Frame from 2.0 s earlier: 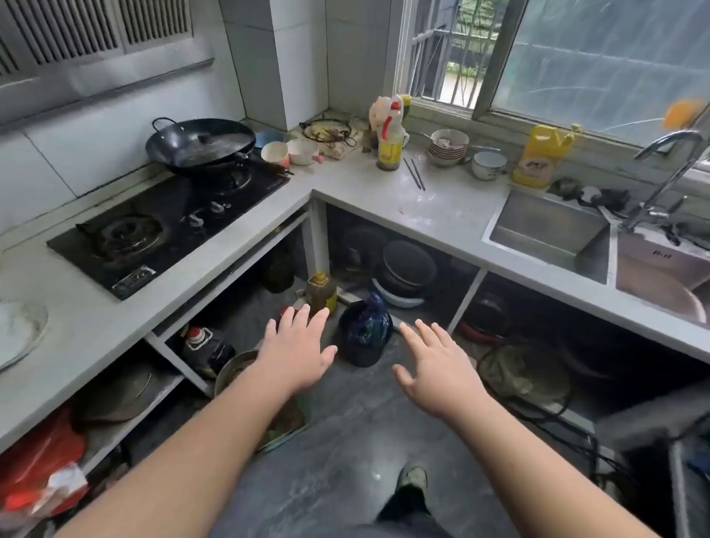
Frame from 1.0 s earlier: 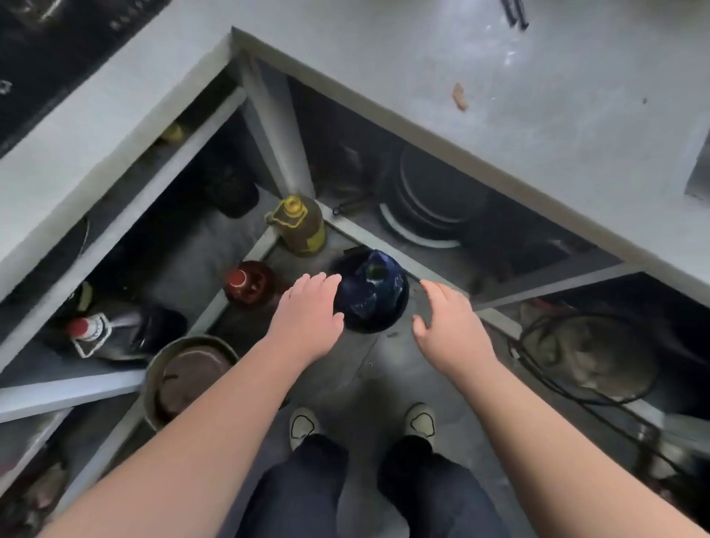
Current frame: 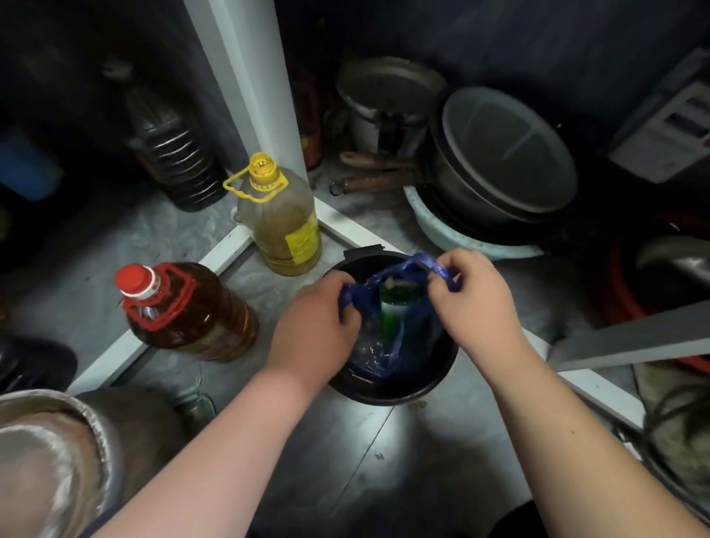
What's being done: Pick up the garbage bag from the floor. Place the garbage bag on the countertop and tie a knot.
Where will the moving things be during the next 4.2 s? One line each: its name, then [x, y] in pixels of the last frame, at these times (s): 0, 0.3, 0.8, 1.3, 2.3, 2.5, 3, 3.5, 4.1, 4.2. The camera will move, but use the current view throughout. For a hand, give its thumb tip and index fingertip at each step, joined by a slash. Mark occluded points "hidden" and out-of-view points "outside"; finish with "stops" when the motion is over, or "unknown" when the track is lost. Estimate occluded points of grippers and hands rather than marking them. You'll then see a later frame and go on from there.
blue plastic garbage bag: [394, 318] [398, 321] [533, 162] hidden hidden hidden hidden hidden hidden hidden
left hand: [347, 307]/[353, 291] [348, 283]/[346, 285] unknown

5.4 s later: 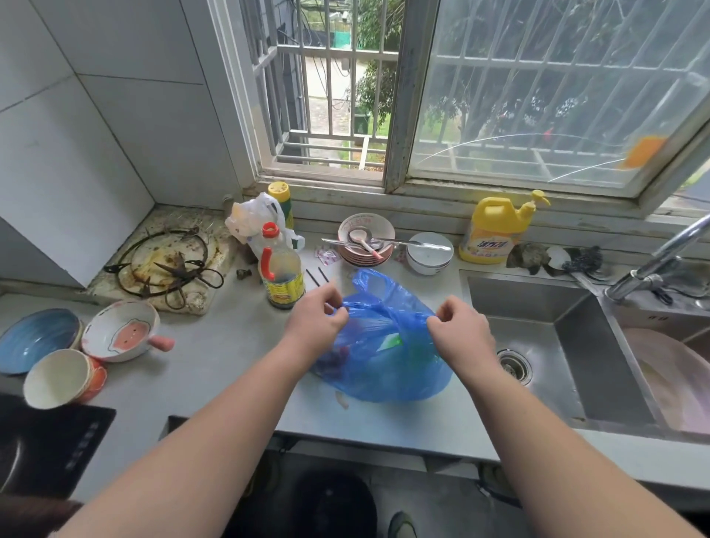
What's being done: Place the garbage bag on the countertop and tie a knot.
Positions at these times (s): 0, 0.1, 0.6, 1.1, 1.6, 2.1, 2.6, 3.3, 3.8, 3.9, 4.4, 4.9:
blue plastic garbage bag: [383, 344] [382, 348] [386, 349] [381, 336] [378, 327] [376, 345] [368, 330] [384, 355] [384, 345] [385, 349] [405, 365] [414, 375]
left hand: [344, 311]/[341, 309] [335, 317]/[332, 315] [343, 331]/[352, 321] [357, 287]/[345, 285] [350, 279]/[348, 283] [329, 316]/[329, 319] [337, 264]/[339, 254] [327, 320]/[318, 315] [356, 278]/[365, 264] [364, 285]/[382, 268] [378, 323]/[400, 306] [357, 363]/[346, 323]
right hand: [437, 322]/[438, 324] [446, 327]/[444, 330] [442, 338]/[439, 328] [434, 300]/[441, 293] [433, 282]/[439, 287] [443, 328]/[440, 324] [420, 269]/[425, 271] [450, 329]/[456, 328] [416, 300]/[408, 272] [406, 309]/[398, 279] [412, 332]/[408, 305] [406, 326]/[398, 320]

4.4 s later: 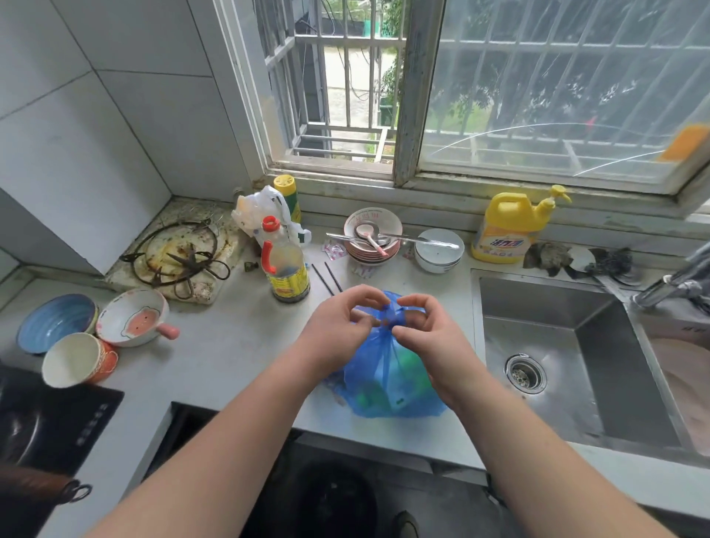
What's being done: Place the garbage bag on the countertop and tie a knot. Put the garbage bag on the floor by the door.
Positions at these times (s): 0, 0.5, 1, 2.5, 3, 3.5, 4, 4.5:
blue plastic garbage bag: [388, 368] [396, 380] [400, 499] hidden hidden hidden hidden hidden
left hand: [363, 323]/[387, 307] [341, 362]/[333, 321] [328, 428]/[301, 374] unknown
right hand: [396, 334]/[395, 306] [392, 328]/[382, 322] [321, 374]/[293, 354] unknown

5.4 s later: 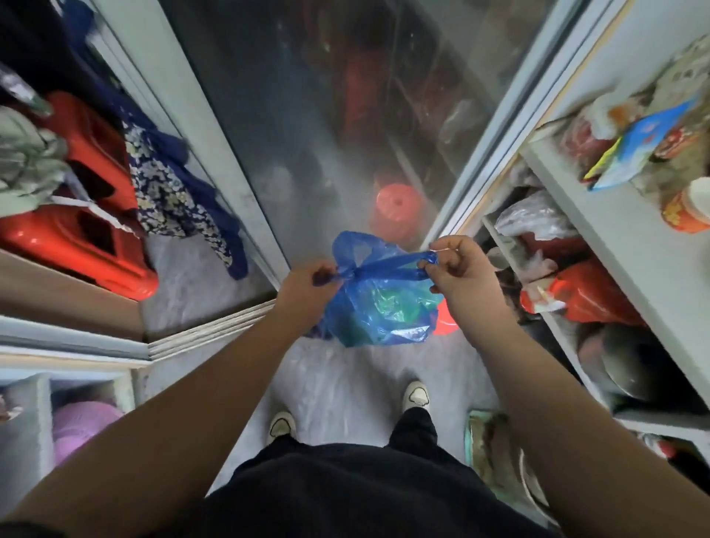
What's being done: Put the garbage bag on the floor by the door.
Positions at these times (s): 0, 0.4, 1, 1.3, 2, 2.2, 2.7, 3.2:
blue plastic garbage bag: [377, 296] [395, 279] [349, 319] [338, 324] [324, 330] stops
left hand: [342, 280]/[336, 283] [355, 285]/[354, 287] [323, 321]/[324, 318] [316, 329]/[316, 329] [307, 328]/[305, 329] [303, 326]/[302, 326] [307, 327]/[302, 319] [303, 334]/[303, 326]
right hand: [427, 269]/[432, 252] [438, 262]/[433, 242] [377, 303]/[375, 288] [364, 311]/[359, 300] [340, 310]/[337, 306] [338, 310]/[336, 306] [340, 313]/[338, 308] [345, 317]/[342, 309]

